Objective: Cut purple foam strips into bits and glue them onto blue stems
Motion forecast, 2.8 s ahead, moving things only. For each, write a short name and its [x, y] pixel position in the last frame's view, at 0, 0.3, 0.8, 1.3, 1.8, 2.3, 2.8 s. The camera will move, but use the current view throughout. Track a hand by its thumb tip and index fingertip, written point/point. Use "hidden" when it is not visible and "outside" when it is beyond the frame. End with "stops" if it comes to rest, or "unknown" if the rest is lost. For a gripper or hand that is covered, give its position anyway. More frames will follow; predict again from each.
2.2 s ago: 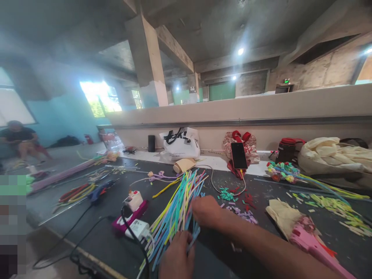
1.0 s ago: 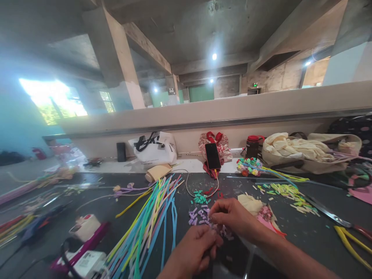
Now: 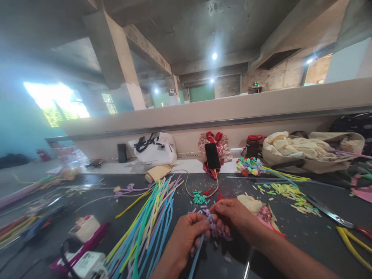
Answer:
left hand: [211, 219]/[208, 227] [209, 224]/[209, 230] [211, 228]/[208, 231] [209, 222]/[206, 238] [209, 224]/[209, 236] [211, 234]/[210, 239] [209, 232]/[209, 240]
right hand: [214, 208]/[212, 216] [210, 213]/[208, 220] [209, 221]/[212, 229] [209, 218]/[207, 221] [210, 222]/[209, 225] [211, 224]/[210, 228] [209, 229]/[209, 230]

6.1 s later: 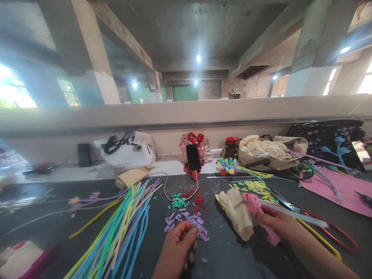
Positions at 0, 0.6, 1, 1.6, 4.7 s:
blue pipe-cleaner stem: hidden [245, 233] [243, 227] [241, 217] [185, 239]
pink hot glue gun: [259, 212] [257, 212] [269, 202] [277, 202] hidden
cream cloth: [236, 212] [243, 219] [242, 218] [232, 216] [232, 216]
left hand: [199, 227]/[196, 235] [243, 241]/[249, 242] [242, 242]/[246, 246] [236, 218]/[241, 222] [191, 218]/[188, 232]
right hand: [255, 214]/[254, 216] [257, 214]/[254, 221] [269, 203]/[268, 213] [276, 201]/[263, 203] unknown

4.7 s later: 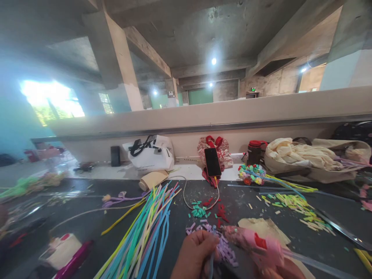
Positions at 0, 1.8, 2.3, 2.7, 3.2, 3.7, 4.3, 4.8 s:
blue pipe-cleaner stem: [212, 260] [206, 256] [194, 268] [193, 269] [188, 268] [190, 264] [179, 261] [183, 266]
pink hot glue gun: hidden hidden [274, 254] [272, 257] [269, 263] stops
left hand: [217, 235]/[214, 250] [211, 231]/[210, 244] [201, 223]/[201, 232] [204, 226]/[202, 236] [204, 227]/[204, 236] [204, 226]/[203, 234] [193, 219]/[193, 227] [198, 223]/[198, 230]

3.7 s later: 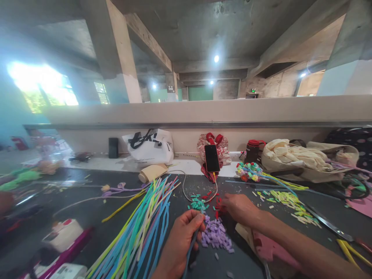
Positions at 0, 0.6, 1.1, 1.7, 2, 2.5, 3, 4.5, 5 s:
blue pipe-cleaner stem: [191, 248] [181, 245] [185, 249] [195, 246] [197, 249] [198, 248] [199, 251] [202, 252] [201, 244]
left hand: [204, 215]/[203, 222] [194, 208]/[194, 216] [199, 212]/[199, 219] [209, 218]/[209, 230] [213, 220]/[210, 232] [211, 218]/[210, 229] [211, 217]/[210, 226] [217, 224]/[217, 232] [216, 229]/[219, 237]
right hand: [227, 207]/[225, 211] [221, 209]/[217, 211] [223, 207]/[221, 212] [227, 216]/[226, 217] [227, 218]/[226, 220] [230, 221]/[227, 224] [229, 209]/[228, 213] [223, 220]/[223, 221] [219, 226]/[219, 227]

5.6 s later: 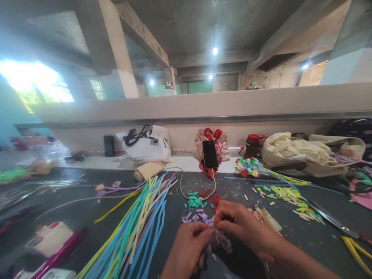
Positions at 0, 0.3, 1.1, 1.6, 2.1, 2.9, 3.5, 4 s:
blue pipe-cleaner stem: [196, 236] [196, 232] [200, 230] [195, 229] [192, 244] [202, 242] hidden hidden
left hand: [214, 227]/[214, 238] [212, 222]/[207, 228] [215, 226]/[209, 236] [213, 225]/[205, 237] [203, 224]/[208, 230] [211, 229]/[215, 244] [215, 237]/[217, 262] [216, 240]/[222, 261]
right hand: [219, 225]/[219, 230] [215, 222]/[216, 226] [216, 227]/[217, 235] [216, 228]/[215, 230] [222, 220]/[218, 220] [224, 220]/[224, 223] [221, 232]/[219, 238] [219, 231]/[216, 235]

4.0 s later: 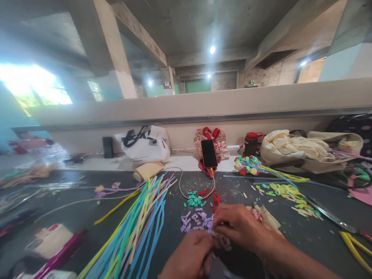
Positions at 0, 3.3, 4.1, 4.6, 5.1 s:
left hand: [215, 238]/[221, 259] [216, 233]/[222, 255] [215, 234]/[213, 259] unknown
right hand: [217, 229]/[214, 233] [217, 219]/[211, 224] [216, 226]/[211, 232] [216, 225]/[211, 233] [218, 237]/[214, 236]

